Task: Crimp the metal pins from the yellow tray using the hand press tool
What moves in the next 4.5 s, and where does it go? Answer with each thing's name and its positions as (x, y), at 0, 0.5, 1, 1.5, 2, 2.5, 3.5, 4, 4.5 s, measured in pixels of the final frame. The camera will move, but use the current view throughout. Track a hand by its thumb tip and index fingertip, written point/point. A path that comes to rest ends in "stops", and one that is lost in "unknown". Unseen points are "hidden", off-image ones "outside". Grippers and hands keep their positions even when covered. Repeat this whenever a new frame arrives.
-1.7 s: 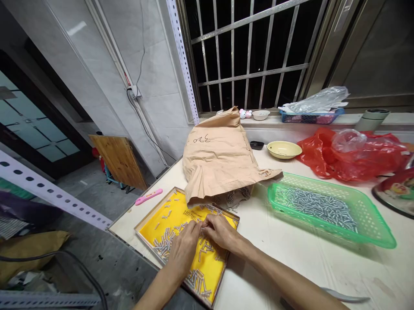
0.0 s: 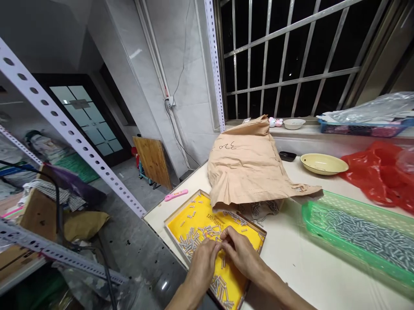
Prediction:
left hand: (218, 244)/(221, 256) (193, 213)/(191, 216) (214, 227)/(215, 231) (216, 232)/(213, 239) (196, 204)/(199, 205) (227, 230)/(223, 230) (199, 194)/(199, 197) (227, 234)/(225, 243) (198, 210)/(198, 209)
right hand: (224, 243)/(223, 243) (226, 244)/(218, 235) (215, 228)/(218, 231) (217, 230)/(220, 241) (223, 228)/(219, 226) (223, 222)/(224, 228) (230, 243)/(223, 232) (224, 228)/(224, 236) (232, 238)/(228, 226)

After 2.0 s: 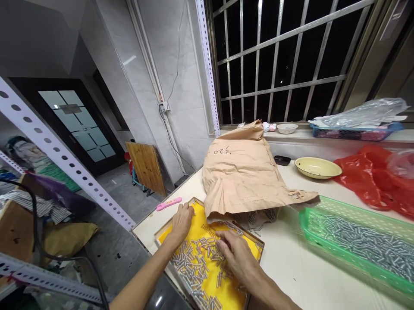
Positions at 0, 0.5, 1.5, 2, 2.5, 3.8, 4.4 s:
left hand: (191, 214)/(194, 215) (223, 244)/(219, 244) (195, 203)/(194, 205) (223, 249)/(221, 259) (192, 221)/(193, 220) (224, 265)/(217, 271) (190, 220)/(192, 220)
right hand: (219, 242)/(215, 239) (219, 235)/(220, 241) (226, 259)/(220, 245) (220, 242)/(221, 250) (229, 252)/(224, 239) (222, 257)/(218, 254) (225, 257)/(221, 251)

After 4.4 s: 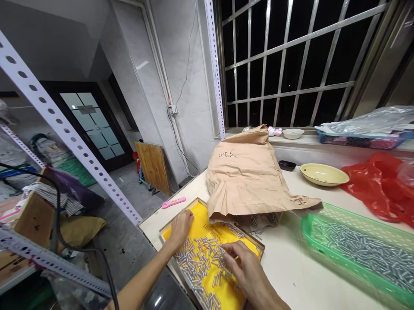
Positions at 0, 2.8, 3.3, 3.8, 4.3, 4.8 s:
left hand: (193, 218)/(194, 219) (179, 234)/(183, 233) (211, 263)/(217, 245) (210, 259)/(209, 245) (186, 239)/(186, 245) (185, 239)/(187, 242)

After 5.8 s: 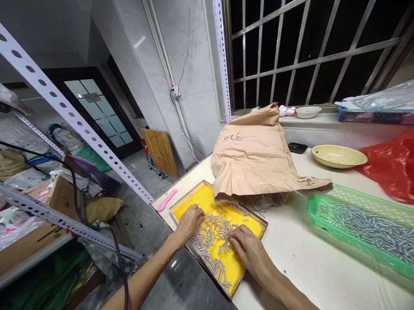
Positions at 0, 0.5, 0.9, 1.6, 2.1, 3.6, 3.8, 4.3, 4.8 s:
small metal pin: hidden (217, 228) (221, 236) hidden hidden hidden hidden hidden hidden
left hand: (203, 217)/(205, 219) (223, 232)/(220, 232) (226, 241)/(223, 243) (209, 217)/(210, 220) (227, 228)/(227, 235) (208, 216)/(205, 224) (219, 216)/(215, 219) (216, 219)/(212, 222) (204, 237)/(206, 240)
right hand: (233, 238)/(228, 239) (218, 227)/(217, 231) (222, 233)/(223, 241) (232, 226)/(227, 227) (226, 223)/(228, 230) (227, 221)/(222, 219) (217, 214)/(216, 218) (218, 217)/(217, 227) (216, 242)/(211, 244)

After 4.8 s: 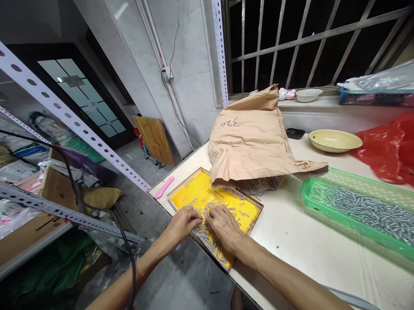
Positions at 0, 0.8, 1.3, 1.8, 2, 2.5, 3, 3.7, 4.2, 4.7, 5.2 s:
left hand: (201, 221)/(203, 223) (213, 213)/(211, 215) (218, 214)/(217, 212) (218, 213)/(217, 213) (220, 211)/(219, 213) (198, 207)/(200, 206) (192, 214)/(195, 216) (201, 211)/(201, 212) (197, 217)/(199, 221) (212, 221)/(210, 225) (216, 220)/(218, 221)
right hand: (213, 225)/(208, 227) (219, 216)/(217, 218) (218, 212)/(218, 211) (221, 210)/(216, 209) (219, 208)/(216, 210) (229, 214)/(220, 207) (200, 225)/(201, 225) (209, 212)/(206, 215) (212, 228)/(211, 230) (212, 215)/(209, 221) (215, 214)/(214, 212)

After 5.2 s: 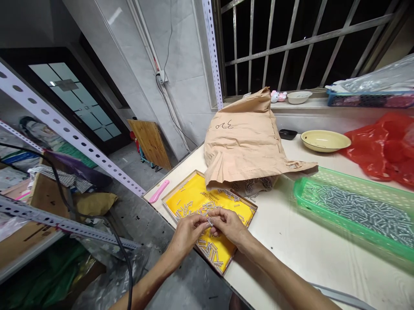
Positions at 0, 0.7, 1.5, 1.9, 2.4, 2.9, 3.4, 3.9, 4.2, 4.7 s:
left hand: (211, 224)/(213, 225) (217, 226)/(216, 223) (205, 236)/(206, 237) (211, 233)/(207, 241) (200, 226)/(203, 222) (208, 241)/(209, 245) (215, 222)/(216, 226) (205, 210)/(205, 207) (191, 209)/(192, 210) (190, 224)/(191, 226)
right hand: (209, 218)/(209, 216) (210, 216)/(210, 215) (209, 231)/(209, 234) (210, 226)/(206, 224) (212, 246)/(213, 246) (220, 226)/(215, 222) (213, 218)/(213, 223) (221, 218)/(214, 214) (201, 238)/(202, 240) (215, 224)/(215, 227)

